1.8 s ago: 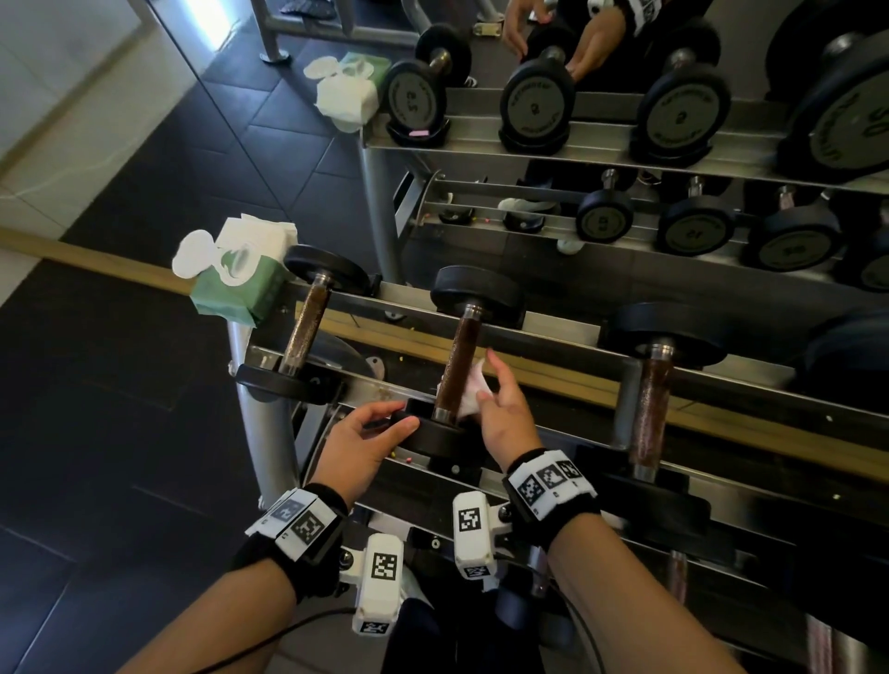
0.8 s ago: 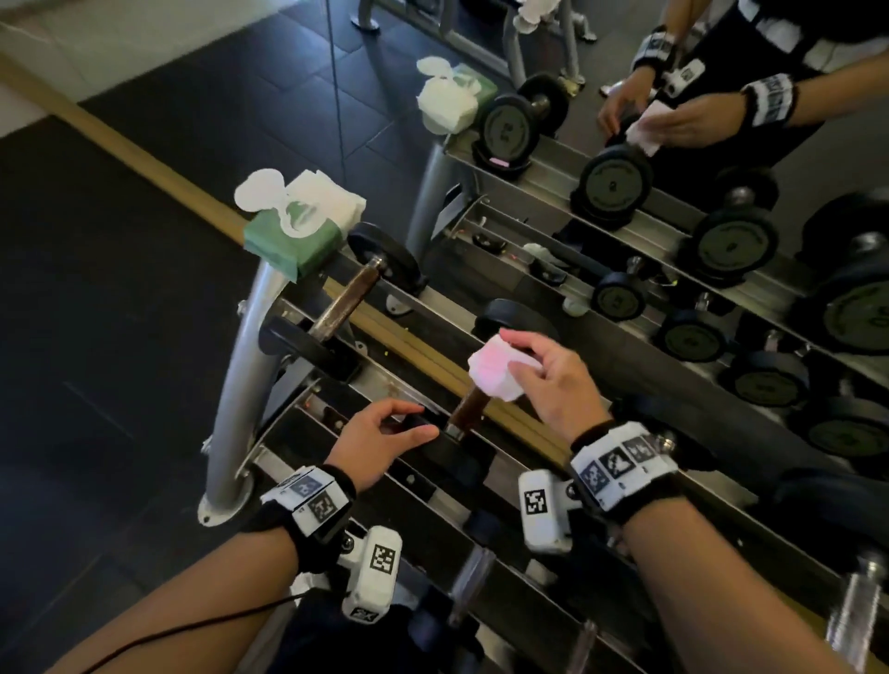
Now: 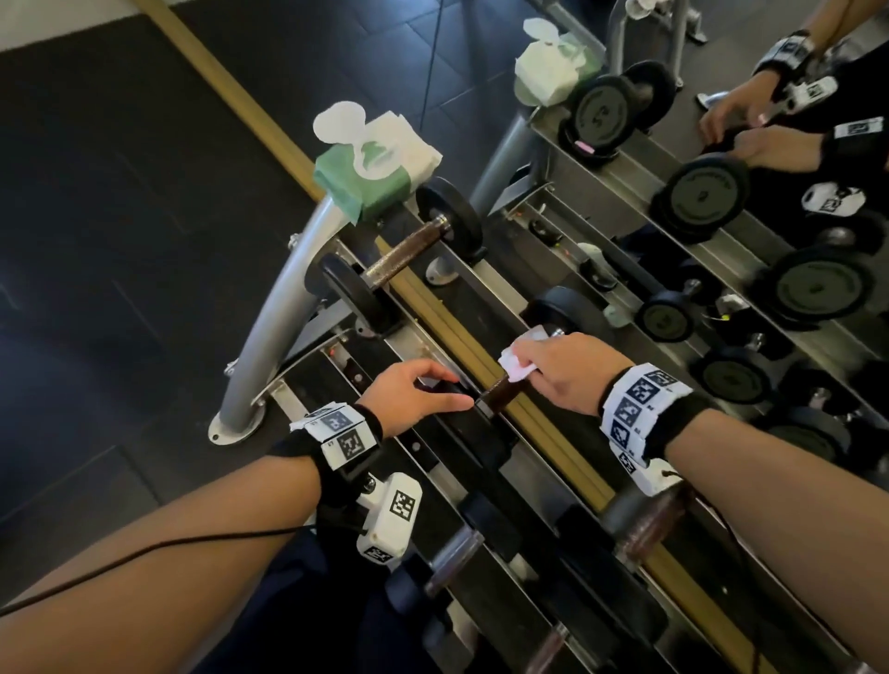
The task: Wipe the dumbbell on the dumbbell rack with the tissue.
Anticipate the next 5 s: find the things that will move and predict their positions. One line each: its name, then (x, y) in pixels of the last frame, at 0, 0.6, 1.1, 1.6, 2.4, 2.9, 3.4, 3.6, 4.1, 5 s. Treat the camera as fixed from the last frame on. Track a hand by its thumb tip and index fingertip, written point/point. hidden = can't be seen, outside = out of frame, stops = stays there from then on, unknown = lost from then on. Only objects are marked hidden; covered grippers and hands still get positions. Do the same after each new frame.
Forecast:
pale pink-white tissue: (520, 360) (490, 370) (513, 362) (494, 373) (489, 379) (516, 366) (566, 428) (644, 471) (736, 509) (680, 500)
left hand: (467, 401)/(459, 380) (468, 400)/(460, 379) (467, 400)/(461, 379) (466, 402)/(460, 380) (466, 402)/(449, 357) (469, 399)/(452, 354) (467, 402)/(462, 359) (522, 421)/(526, 378) (649, 573)/(622, 506) (626, 573)/(602, 516)
right hand: (527, 373)/(519, 363) (487, 372)/(488, 393) (517, 364)/(497, 358) (511, 400)/(479, 387) (505, 409)/(479, 399) (500, 393)/(496, 399) (576, 428)/(557, 427) (665, 455)/(628, 454) (759, 512)/(720, 504) (692, 533)/(659, 502)

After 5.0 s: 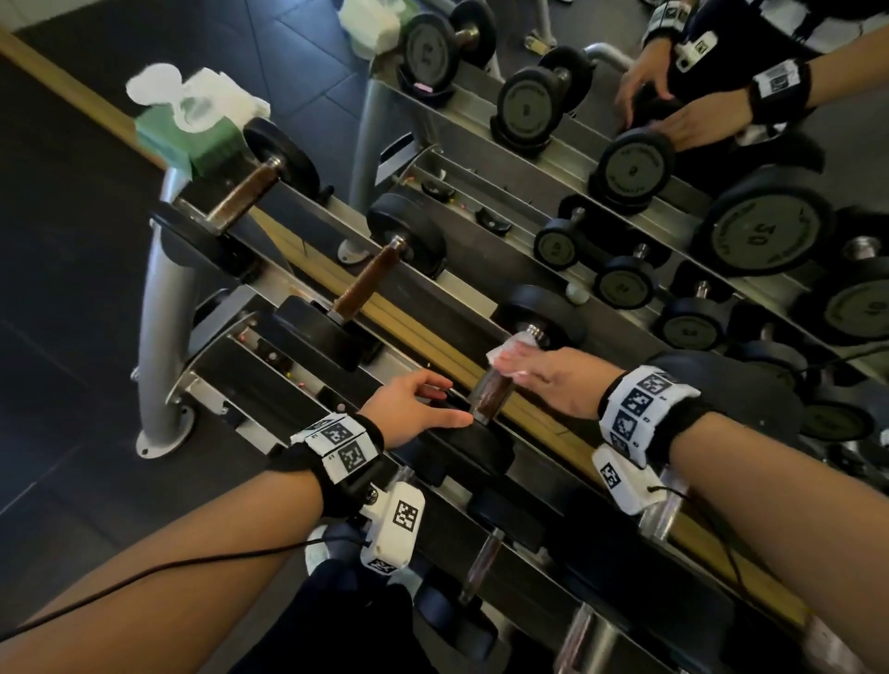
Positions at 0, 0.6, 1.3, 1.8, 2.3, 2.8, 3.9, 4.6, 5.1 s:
pale pink-white tissue: (510, 352) (514, 340) (490, 389) (499, 390) (538, 366) (535, 388) (517, 398) (530, 382) (533, 377)
right hand: (518, 373)/(498, 361) (521, 354)/(506, 349) (494, 412)/(474, 407) (500, 416)/(481, 398) (533, 366)/(524, 354) (540, 376)/(534, 356) (519, 390)/(513, 372) (524, 387)/(536, 351) (525, 387)/(547, 348)

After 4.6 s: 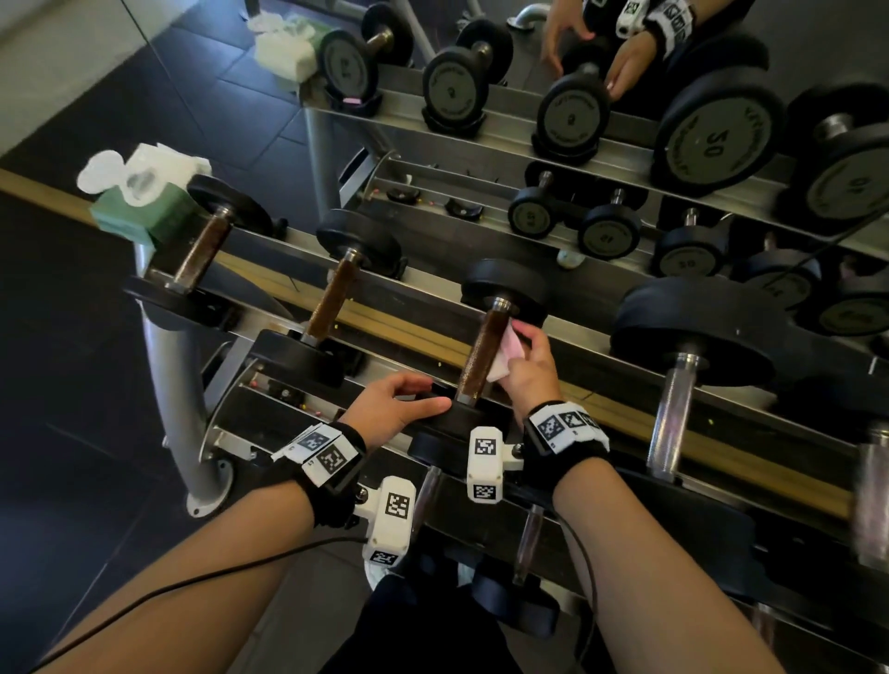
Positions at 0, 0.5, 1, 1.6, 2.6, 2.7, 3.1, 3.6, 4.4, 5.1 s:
pale pink-white tissue: (507, 353) (508, 347) (505, 352) (499, 366) (503, 360) (504, 361) (502, 363) (505, 356) (495, 395) (463, 309)
right hand: (504, 359)/(505, 321) (504, 358)/(513, 316) (502, 356)/(515, 325) (497, 361)/(508, 345) (498, 364)/(516, 334) (498, 371)/(513, 332) (498, 362)/(509, 334) (507, 370)/(514, 331) (506, 399)/(505, 366) (474, 304)/(451, 306)

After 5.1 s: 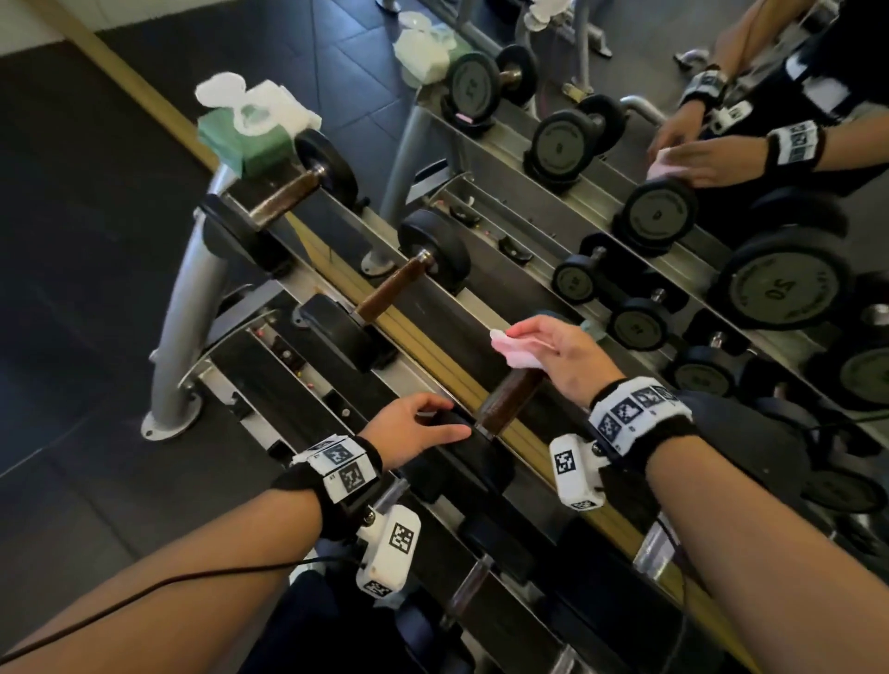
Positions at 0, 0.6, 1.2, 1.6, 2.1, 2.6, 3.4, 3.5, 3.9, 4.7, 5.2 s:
pale pink-white tissue: (518, 349) (500, 385) (480, 406) (483, 408) (471, 406) (503, 423) (767, 537) (757, 526) (693, 509) (658, 517) (670, 527)
left hand: (466, 430)/(454, 406) (466, 433)/(455, 406) (467, 431)/(457, 405) (466, 430)/(456, 404) (452, 434)/(450, 402) (452, 437)/(450, 407) (640, 549)/(631, 514) (650, 566)/(635, 528) (651, 594)/(633, 534) (645, 589)/(631, 528) (643, 588)/(633, 541)
right hand: (529, 348)/(509, 343) (514, 391)/(486, 373) (492, 401)/(469, 394) (508, 421)/(475, 399) (503, 437)/(468, 419) (509, 433)/(492, 427) (767, 525)/(740, 514) (767, 517)/(737, 510) (703, 544)/(671, 509) (697, 550)/(651, 529) (702, 556)/(658, 539)

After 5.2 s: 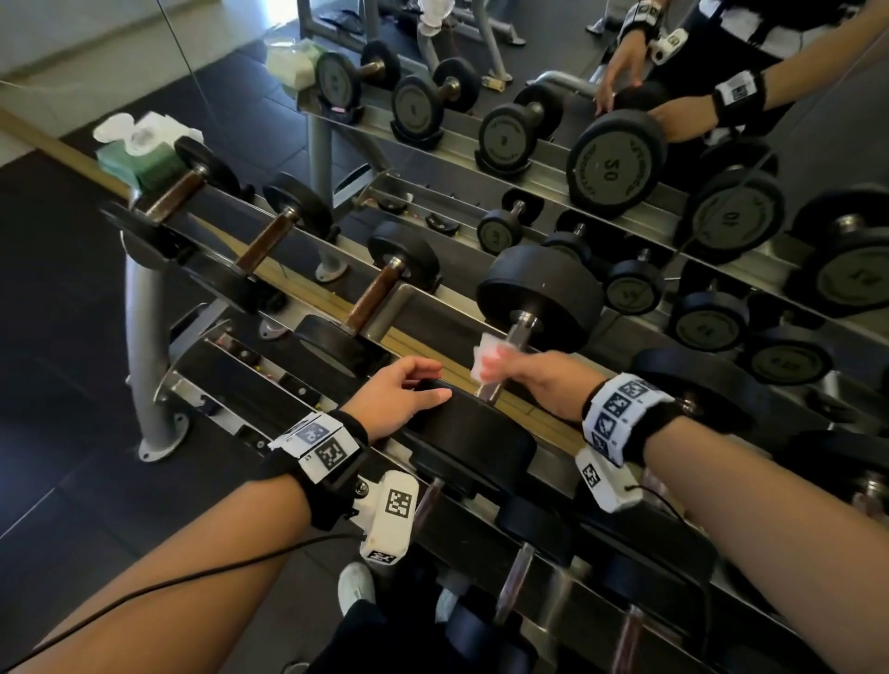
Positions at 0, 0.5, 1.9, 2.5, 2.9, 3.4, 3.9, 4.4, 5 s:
pale pink-white tissue: (490, 359) (499, 388) (518, 403) (477, 354) (448, 344) (482, 347) (492, 343) (492, 338) (475, 361)
left hand: (446, 393)/(445, 367) (447, 392)/(453, 381) (443, 395)/(453, 375) (464, 341)/(463, 340) (443, 321)/(454, 321) (489, 340)/(510, 333) (501, 337)/(513, 346) (501, 339)/(505, 358) (470, 349)/(494, 347)
right hand: (519, 374)/(484, 371) (500, 404)/(484, 396) (532, 407)/(511, 386) (501, 343)/(507, 321) (500, 381)/(495, 362) (495, 417)/(489, 406) stops

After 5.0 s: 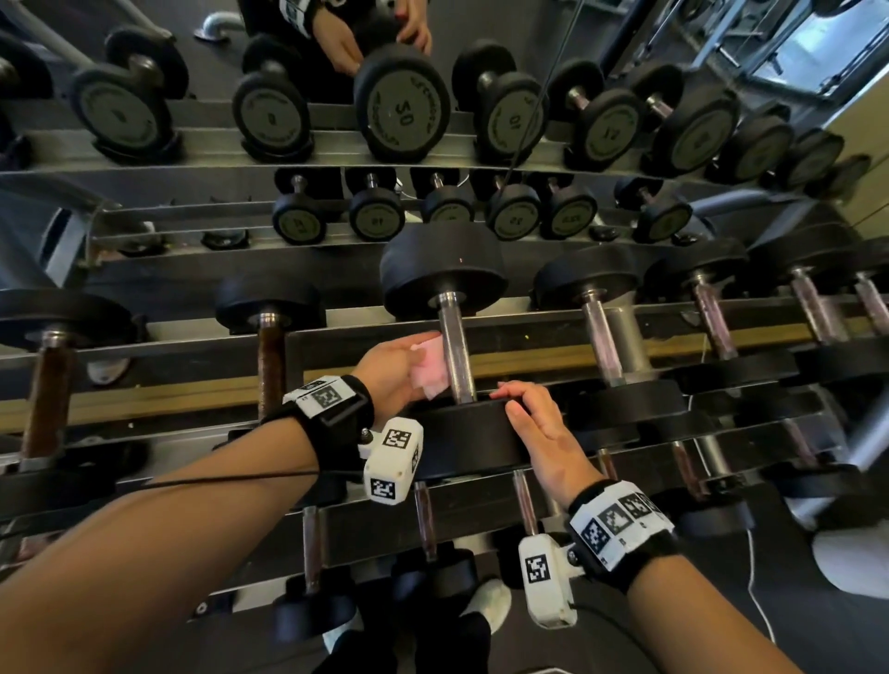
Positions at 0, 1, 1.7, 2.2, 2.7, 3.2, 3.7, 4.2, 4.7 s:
pale pink-white tissue: (431, 366) (425, 354) (437, 349) (429, 313) (452, 370) (476, 379) (570, 348) (592, 312) (589, 319)
left hand: (422, 359)/(437, 341) (420, 349)/(433, 333) (443, 332)/(449, 315) (427, 316)/(441, 294) (456, 389)/(472, 383) (477, 364)/(498, 361) (567, 341)/(577, 335) (594, 307)/(603, 296) (598, 329)/(600, 327)
right hand: (511, 409)/(492, 401) (510, 410)/(491, 400) (510, 407)/(492, 398) (508, 406)/(494, 398) (506, 406)/(493, 398) (542, 404)/(527, 390) (667, 386)/(666, 362) (651, 389)/(644, 374) (659, 386)/(649, 379)

